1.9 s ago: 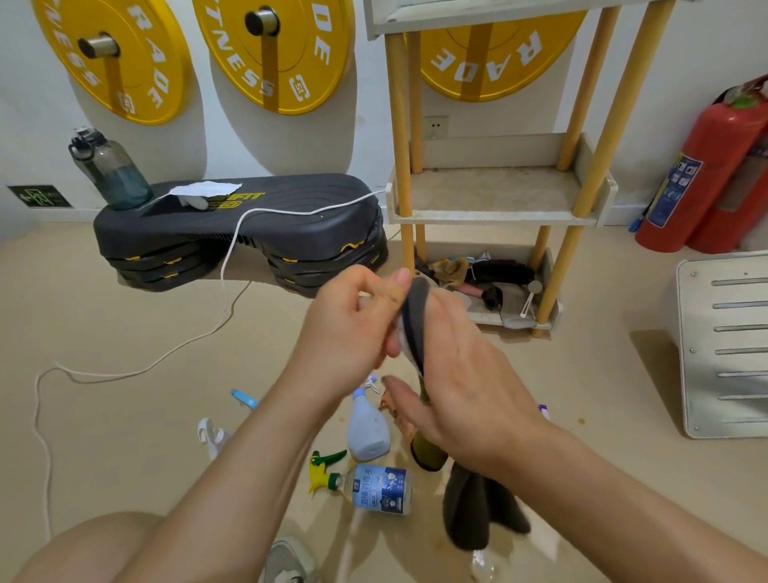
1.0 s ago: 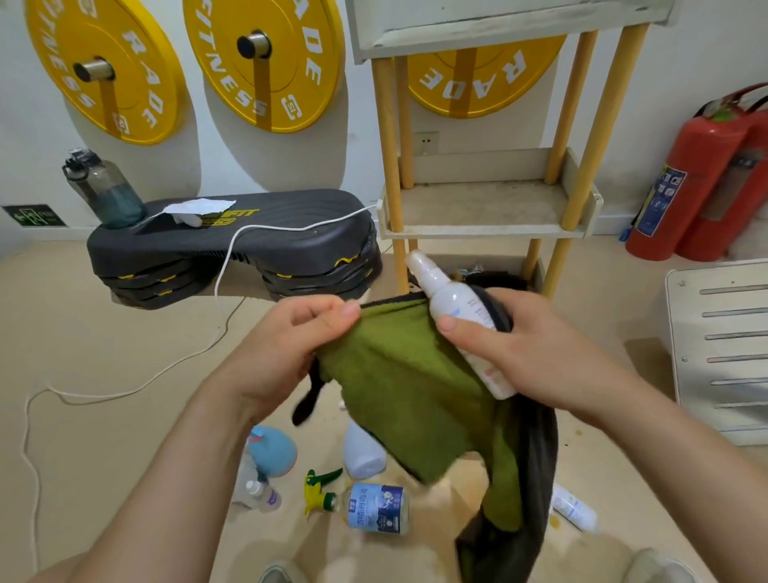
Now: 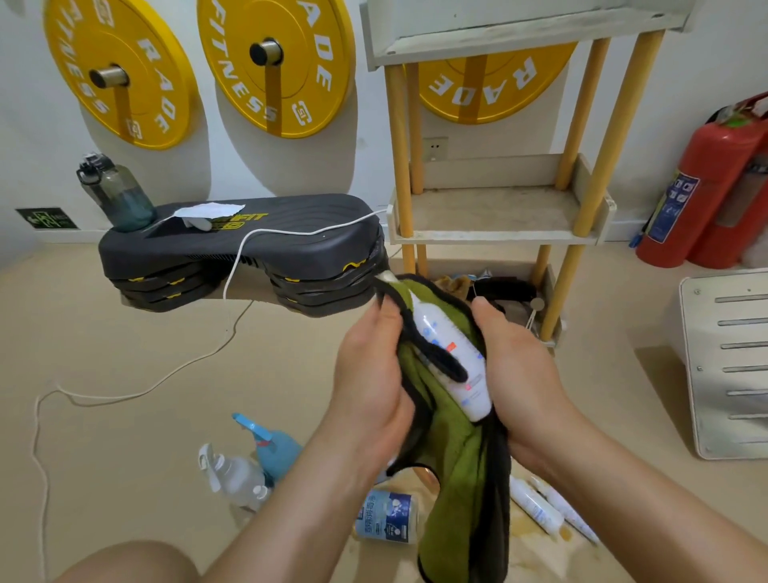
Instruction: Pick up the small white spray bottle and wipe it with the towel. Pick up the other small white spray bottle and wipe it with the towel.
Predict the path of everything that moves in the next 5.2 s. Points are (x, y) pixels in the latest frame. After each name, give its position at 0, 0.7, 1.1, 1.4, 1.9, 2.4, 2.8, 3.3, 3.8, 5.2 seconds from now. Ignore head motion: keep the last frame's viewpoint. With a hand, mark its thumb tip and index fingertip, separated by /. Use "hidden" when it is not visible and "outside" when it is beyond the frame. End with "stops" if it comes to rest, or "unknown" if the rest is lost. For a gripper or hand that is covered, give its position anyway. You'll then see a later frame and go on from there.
green and dark grey towel: (454, 439) (465, 412) (468, 415) (461, 421) (429, 432) (430, 496) (433, 481) (382, 480) (347, 512) (326, 473)
small white spray bottle: (446, 349) (443, 303) (445, 302) (488, 306) (435, 332) (465, 328) (413, 402) (369, 391) (307, 387) hidden
left hand: (398, 294)/(423, 294) (464, 307)/(459, 289) (458, 321)/(452, 322) (470, 325)/(456, 364) (400, 318)/(435, 325) (441, 330)/(440, 370) (405, 321)/(417, 327) (337, 352)/(356, 332) (326, 457)/(346, 445) (295, 424)/(304, 430)
right hand: (472, 298)/(441, 334) (486, 318)/(460, 329) (460, 300)/(471, 292) (458, 291)/(457, 329) (408, 353)/(409, 308) (476, 302)/(447, 303) (406, 343)/(395, 302) (341, 385)/(333, 338) (288, 384)/(298, 351) (329, 478)/(326, 483)

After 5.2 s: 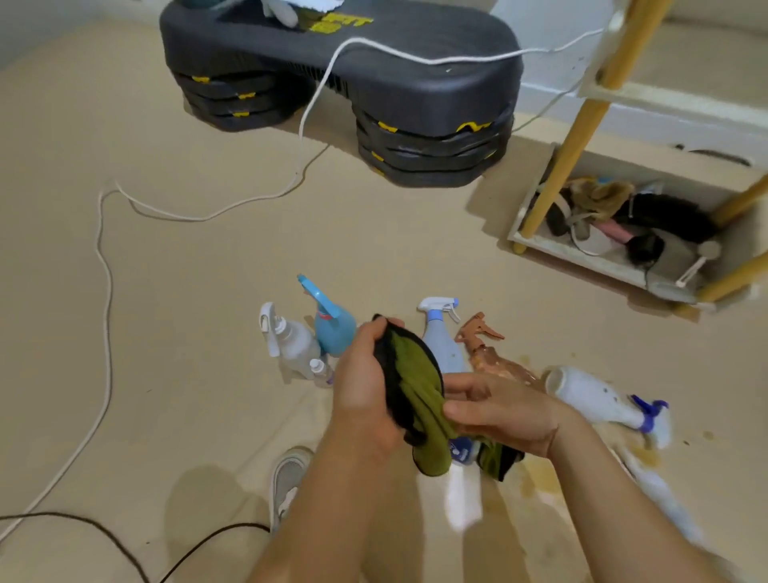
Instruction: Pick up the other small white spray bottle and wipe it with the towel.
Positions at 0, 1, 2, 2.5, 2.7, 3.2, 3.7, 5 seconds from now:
green and dark grey towel: (420, 397) (571, 521) (631, 502) outside outside outside outside outside
small white spray bottle: (654, 495) (654, 495) (649, 439) hidden hidden hidden hidden hidden
left hand: (389, 322)/(404, 337) (506, 446)/(527, 464) (551, 394)/(578, 401) outside unknown
right hand: (427, 407)/(410, 401) (663, 509)/(651, 489) (628, 442)/(628, 436) outside outside outside unknown

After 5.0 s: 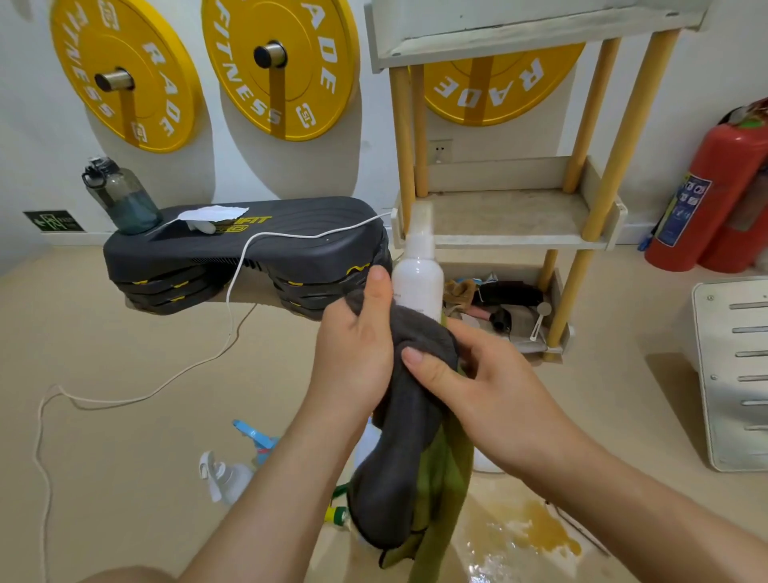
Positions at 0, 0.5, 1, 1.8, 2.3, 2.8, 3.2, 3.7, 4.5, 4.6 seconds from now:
green and dark grey towel: (414, 433) (473, 398) (462, 426) (467, 399) (411, 409) (454, 391) (405, 420) (433, 411) (439, 419) (436, 409)
small white spray bottle: (418, 286) (426, 275) (417, 295) (502, 339) (497, 328) (477, 350) (451, 352) (458, 363) (469, 375) (459, 375)
left hand: (381, 255)/(408, 312) (398, 275)/(420, 271) (446, 307)/(445, 302) (416, 309)/(441, 325) (383, 285)/(412, 276) (472, 305)/(468, 319) (362, 281)/(395, 324) (421, 302)/(437, 314) (451, 321)/(482, 331) (450, 325)/(470, 332)
right hand: (402, 349)/(393, 330) (447, 321)/(445, 297) (449, 341)/(438, 339) (480, 296)/(488, 321) (458, 326)/(484, 320) (440, 394)/(441, 354) (425, 362)/(442, 363) (448, 313)/(440, 402) (469, 317)/(461, 435) (460, 323)/(446, 454)

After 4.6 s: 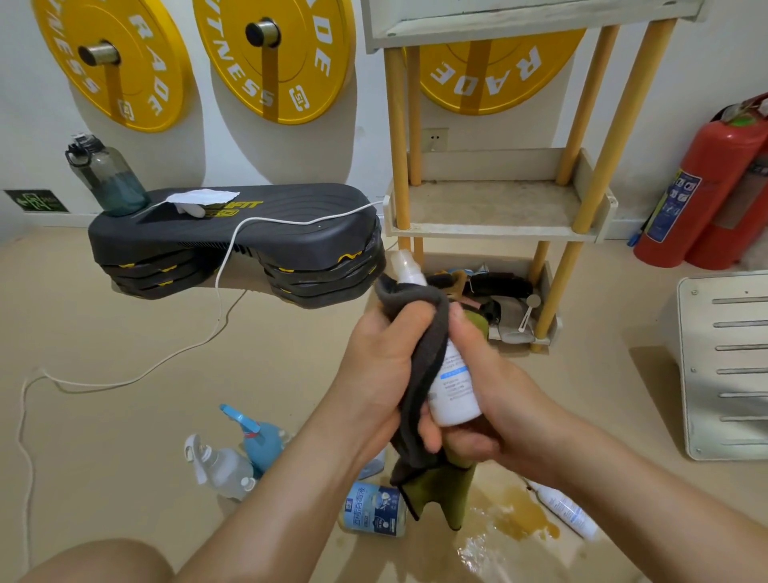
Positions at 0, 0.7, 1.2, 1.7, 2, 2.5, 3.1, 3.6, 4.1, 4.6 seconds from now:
green and dark grey towel: (420, 391) (448, 444) (464, 400) (487, 418) (476, 423) (466, 413) (437, 376) (435, 440) (460, 391) (468, 457)
small white spray bottle: (444, 358) (429, 346) (451, 302) (479, 289) (455, 294) (470, 307) (449, 328) (411, 350) (413, 300) (500, 302)
left hand: (437, 308)/(456, 315) (427, 273)/(438, 288) (428, 296)/(449, 301) (447, 306)/(438, 284) (421, 266)/(433, 250) (379, 246)/(396, 282) (438, 260)/(459, 296) (412, 268)/(413, 270) (457, 297)/(445, 295) (525, 353)/(488, 334)
right hand: (446, 305)/(428, 435) (397, 403)/(401, 335) (432, 348)/(437, 314) (467, 284)/(455, 311) (441, 315)/(439, 307) (458, 299)/(449, 317) (421, 339)/(430, 287) (395, 388)/(399, 351) (434, 374)/(438, 301) (488, 288)/(467, 305)

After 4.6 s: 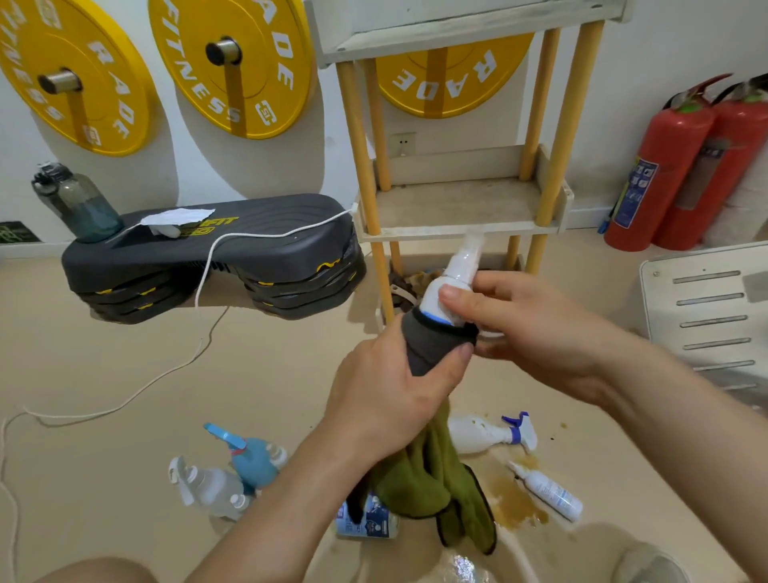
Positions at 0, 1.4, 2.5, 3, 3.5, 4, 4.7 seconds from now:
green and dark grey towel: (426, 451) (418, 411) (356, 416) (350, 408) (408, 403) (389, 410) (398, 400)
small white spray bottle: (446, 301) (404, 284) (364, 362) (381, 377) (388, 291) (372, 305) (378, 299)
left hand: (469, 347)/(442, 332) (401, 280)/(427, 290) (310, 282)/(327, 304) (269, 265)/(282, 289) (371, 272)/(385, 270) (319, 278)/(358, 313) (401, 294)/(401, 288)
right hand: (431, 288)/(417, 306) (416, 280)/(397, 242) (356, 378)/(352, 354) (378, 371)/(357, 383) (394, 321)/(378, 302) (385, 352)/(363, 312) (424, 281)/(382, 303)

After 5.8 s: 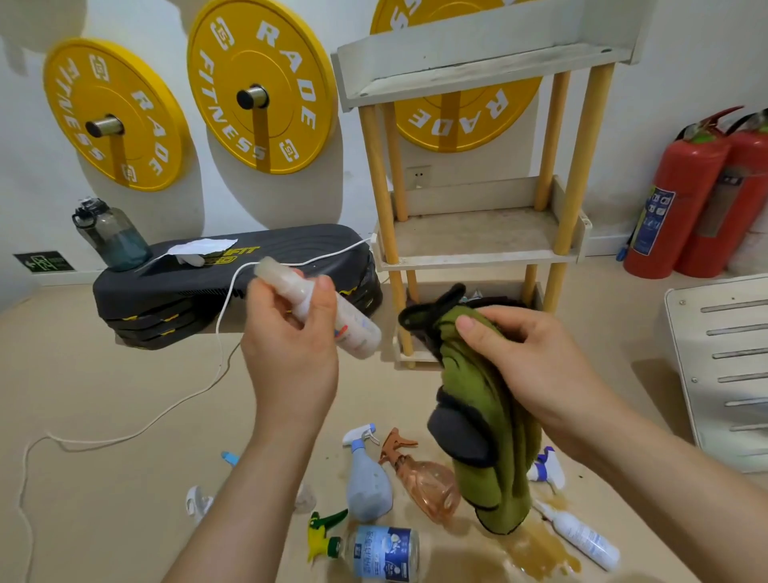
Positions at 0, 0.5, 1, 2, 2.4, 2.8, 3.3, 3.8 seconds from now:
green and dark grey towel: (480, 415) (428, 451) (470, 452) (500, 413) (462, 450) (463, 481) (483, 490) (465, 487)
small white spray bottle: (324, 310) (385, 329) (407, 372) (438, 347) (451, 320) (428, 356) (368, 405) (431, 391)
left hand: (329, 274)/(311, 282) (397, 301)/(407, 329) (398, 351)/(401, 352) (392, 364)/(408, 382) (437, 356)/(429, 381) (409, 345)/(400, 292) (347, 365)/(338, 381) (452, 369)/(441, 410)
right hand: (457, 314)/(438, 322) (418, 341)/(404, 303) (436, 332)/(441, 396) (499, 286)/(469, 317) (435, 333)/(419, 340) (409, 384)/(428, 390) (416, 438)/(422, 409) (449, 330)/(440, 359)

